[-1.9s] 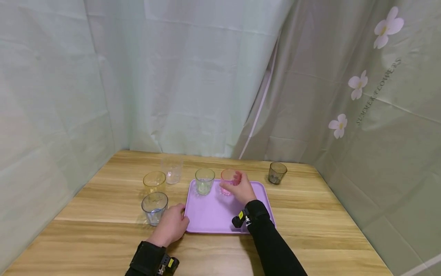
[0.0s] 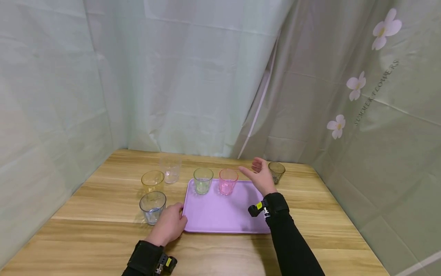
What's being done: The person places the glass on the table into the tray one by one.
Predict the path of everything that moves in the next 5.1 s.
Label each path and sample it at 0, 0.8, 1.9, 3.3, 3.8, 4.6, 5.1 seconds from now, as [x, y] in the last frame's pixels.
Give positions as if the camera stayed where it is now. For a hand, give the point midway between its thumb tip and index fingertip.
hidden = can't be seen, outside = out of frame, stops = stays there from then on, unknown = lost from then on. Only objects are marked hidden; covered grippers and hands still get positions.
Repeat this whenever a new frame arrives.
right hand: [241, 164] [258, 162] [280, 163] [271, 170] stops

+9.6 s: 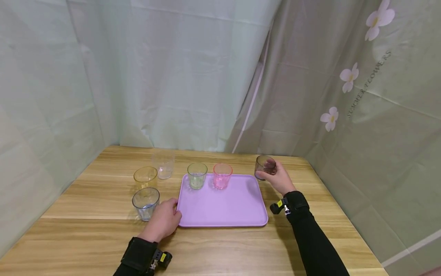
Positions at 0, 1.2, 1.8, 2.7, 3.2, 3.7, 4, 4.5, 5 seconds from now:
dark gray glass: [265, 167] [254, 171] [250, 174] [248, 177] stops
right hand: [256, 167] [245, 171] [241, 174] [239, 177] [239, 176] [243, 175] [248, 173] [255, 172] [257, 174]

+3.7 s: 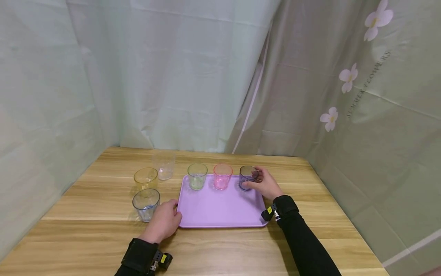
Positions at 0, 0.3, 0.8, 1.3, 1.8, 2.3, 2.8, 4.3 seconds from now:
left hand: [171, 209] [171, 209] [172, 210] [172, 212] [182, 207] [181, 192] [161, 176] [140, 200]
right hand: [243, 176] [248, 173] [255, 173] [257, 175] [257, 186] [258, 196] [256, 202] [256, 205]

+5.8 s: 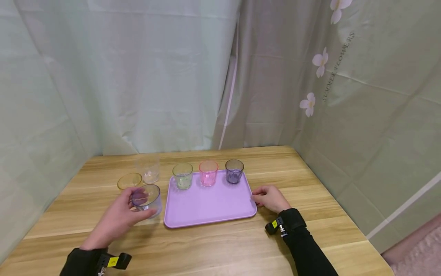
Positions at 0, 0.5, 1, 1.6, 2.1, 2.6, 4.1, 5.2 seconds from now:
blue glass: [147, 201] [157, 198] [165, 196] [175, 193] [182, 193] [188, 192] [209, 187] [222, 185]
left hand: [142, 200] [152, 198] [160, 195] [169, 191] [176, 190] [183, 190] [203, 185] [217, 184]

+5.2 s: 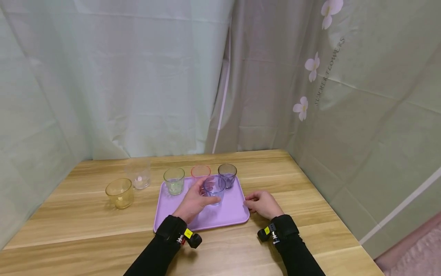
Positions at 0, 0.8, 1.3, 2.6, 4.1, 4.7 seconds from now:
blue glass: [214, 190] [222, 191] [226, 194] [230, 196] stops
left hand: [209, 189] [216, 190] [221, 192] [220, 195] [177, 178] [141, 170]

